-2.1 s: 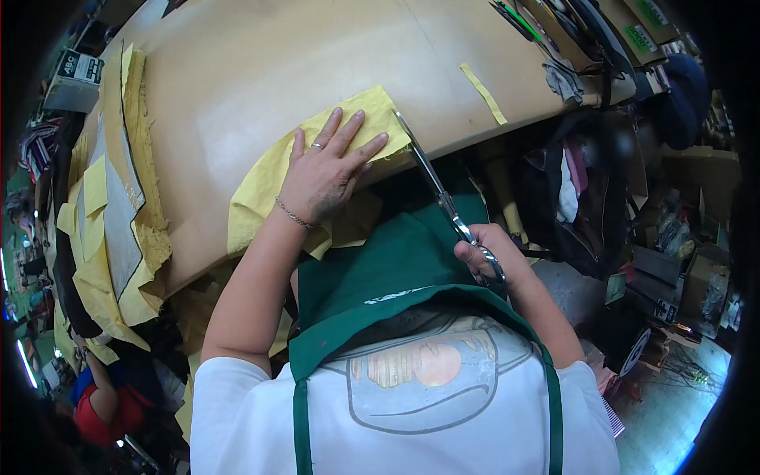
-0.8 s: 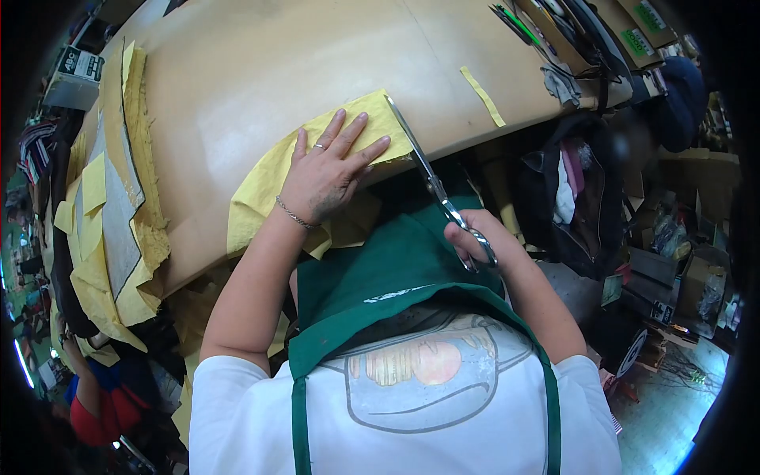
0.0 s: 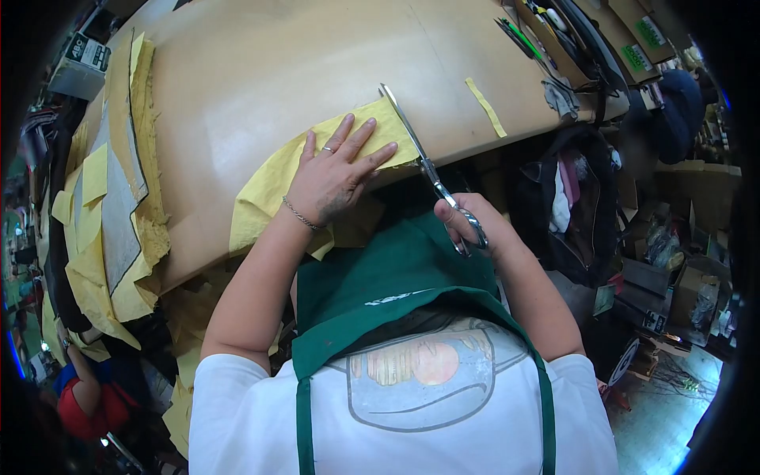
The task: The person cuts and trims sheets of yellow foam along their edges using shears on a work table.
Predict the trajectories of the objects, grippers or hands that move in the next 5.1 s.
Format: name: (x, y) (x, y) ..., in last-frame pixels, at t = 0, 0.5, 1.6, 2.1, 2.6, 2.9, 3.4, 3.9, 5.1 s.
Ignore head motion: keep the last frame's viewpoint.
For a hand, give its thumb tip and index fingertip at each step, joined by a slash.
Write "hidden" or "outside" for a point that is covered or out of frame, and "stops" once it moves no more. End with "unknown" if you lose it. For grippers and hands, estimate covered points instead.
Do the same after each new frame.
large metal shears: (432, 178) (480, 86) (470, 42) (472, 47) (475, 46) (480, 42) (484, 31) (476, 28) (396, 136)
yellow foam sheet: (283, 182) (284, 184) (279, 140) (303, 130) (141, 121) (100, 200) stops
yellow foam sheet: hidden hidden hidden hidden hidden hidden (216, 426) (225, 424) (82, 414)
left hand: (371, 174)/(393, 147) (367, 161)/(377, 132) (212, 83)/(195, 78) (252, 133)/(235, 125) unknown
right hand: (435, 206)/(450, 228) (463, 126)/(495, 139) (467, 78)/(492, 76) (466, 80)/(492, 78) (468, 77)/(495, 81) (470, 75)/(495, 82) (472, 71)/(500, 74) (472, 71)/(500, 74) (413, 169)/(427, 149)

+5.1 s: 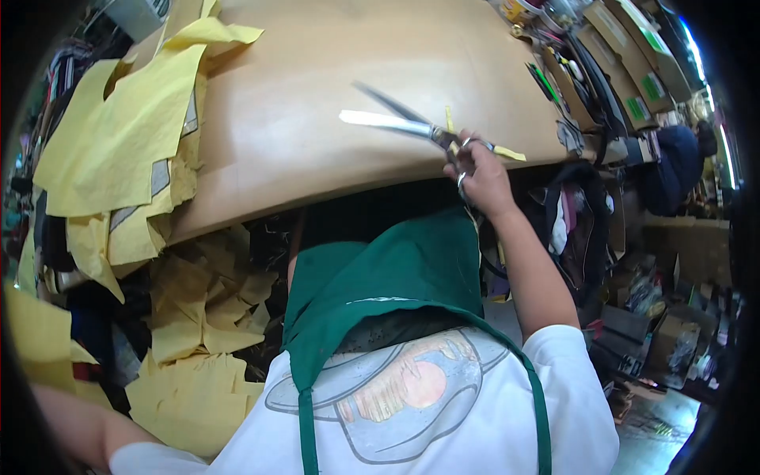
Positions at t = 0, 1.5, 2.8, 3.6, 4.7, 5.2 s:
large metal shears: (439, 137) (544, 121) (511, 76) (510, 76) (510, 75) (555, 56)
yellow foam sheet: (42, 344) (411, 77) (390, 111) (417, 102) hidden (420, 82)
right hand: (449, 166)/(463, 152) (538, 147)/(552, 150) (506, 97)/(520, 89) (505, 97)/(522, 87) (510, 99)/(521, 98) (552, 80)/(560, 84)

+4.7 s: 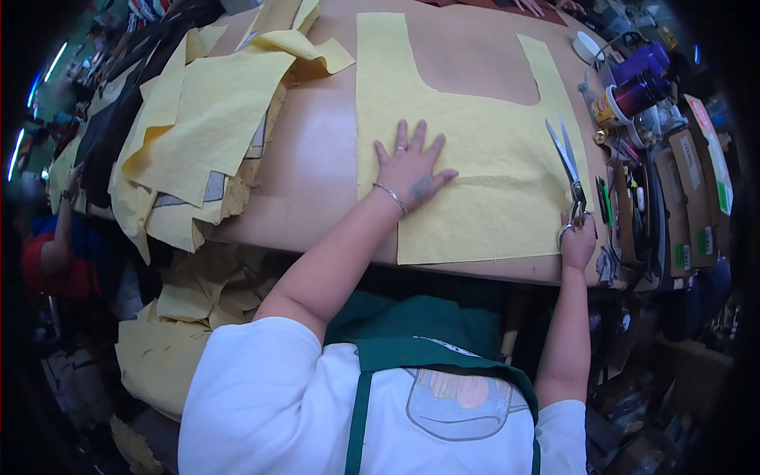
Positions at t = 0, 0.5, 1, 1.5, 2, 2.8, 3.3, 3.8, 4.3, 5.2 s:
large metal shears: (577, 192) (627, 190) (481, 318) (450, 329) (451, 326) (457, 325) (510, 322) (536, 346) (533, 326) (526, 344)
yellow foam sheet: hidden (488, 179) (490, 186) (490, 186) (481, 181) (484, 184) (486, 185) (494, 193) (474, 181) (506, 187)
right hand: (567, 217)/(578, 219) (614, 214)/(619, 220) (470, 359)/(483, 347) (459, 375)/(449, 370) (450, 371)/(451, 364) (446, 368)/(456, 357) (512, 368)/(495, 352) (523, 381)/(507, 368) (514, 360)/(507, 353) (511, 381)/(501, 377)

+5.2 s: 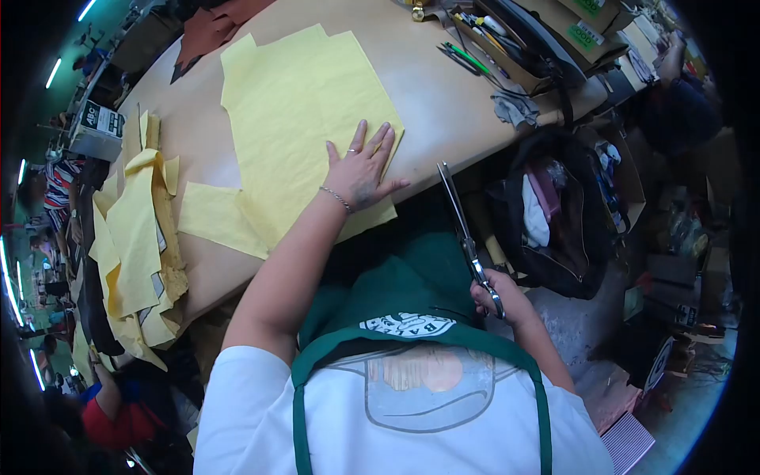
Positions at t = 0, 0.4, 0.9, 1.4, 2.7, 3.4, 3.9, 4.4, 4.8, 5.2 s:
large metal shears: (468, 243) (482, 254) (463, 244) (451, 219) (451, 222) (451, 223) (454, 230) (452, 221) (453, 222) (455, 230)
yellow foam sheet: (311, 131) (318, 128) (321, 134) (327, 142) hidden hidden (329, 148) (332, 153) (334, 161) (334, 162)
left hand: (407, 188)/(395, 135) (404, 237)/(405, 177) (364, 221)/(379, 189) (367, 235)/(382, 202) unknown
right hand: (470, 292)/(473, 292) (479, 300)/(485, 299) (464, 290)/(470, 292) (455, 256)/(461, 272) (457, 262)/(460, 274) (456, 263)/(462, 275) (453, 267)/(465, 280) (459, 255)/(463, 274) (455, 256)/(462, 274) (450, 263)/(464, 280)

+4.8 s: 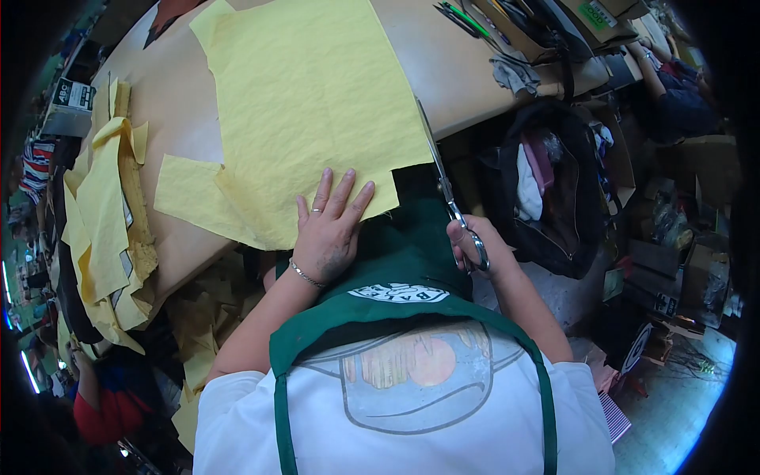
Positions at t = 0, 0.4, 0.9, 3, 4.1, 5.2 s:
large metal shears: (445, 188) (448, 196) (442, 180) (439, 171) (432, 150) (429, 139)
yellow foam sheet: (313, 115) (314, 117) (315, 119) hidden (318, 138) (319, 139)
right hand: (448, 225)/(453, 245) (442, 233)/(455, 252) (443, 208)/(449, 235) (437, 196)/(443, 225) (430, 173)/(442, 207) (428, 154)/(440, 195)

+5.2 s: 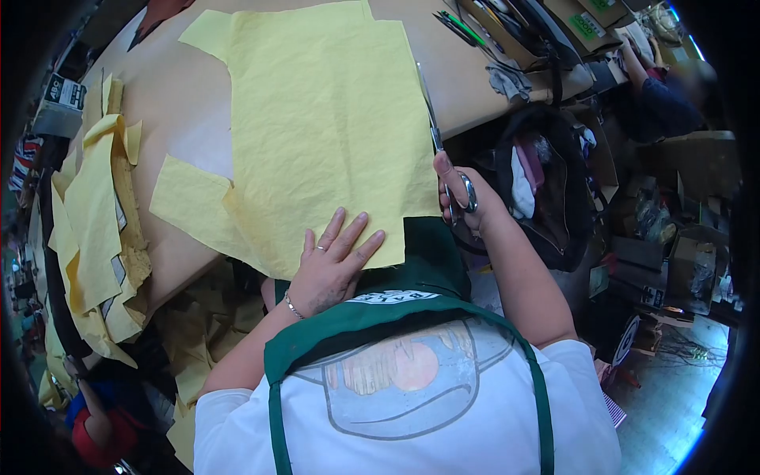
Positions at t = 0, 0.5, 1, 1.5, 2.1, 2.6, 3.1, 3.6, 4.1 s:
large metal shears: (437, 140) (437, 145) (438, 149) (432, 130) (430, 135) (426, 126) (421, 120) (423, 126) (420, 112)
yellow foam sheet: (329, 139) (327, 140) (328, 140) (325, 142) (322, 146) (320, 147) (319, 150) (317, 153) (316, 156)
right hand: (439, 154)/(446, 194) (437, 163)/(446, 201) (430, 170)/(449, 203) (432, 139)/(441, 181) (424, 149)/(443, 189) (423, 140)/(436, 183) (418, 130)/(433, 174) (414, 140)/(433, 180) (415, 121)/(426, 165)

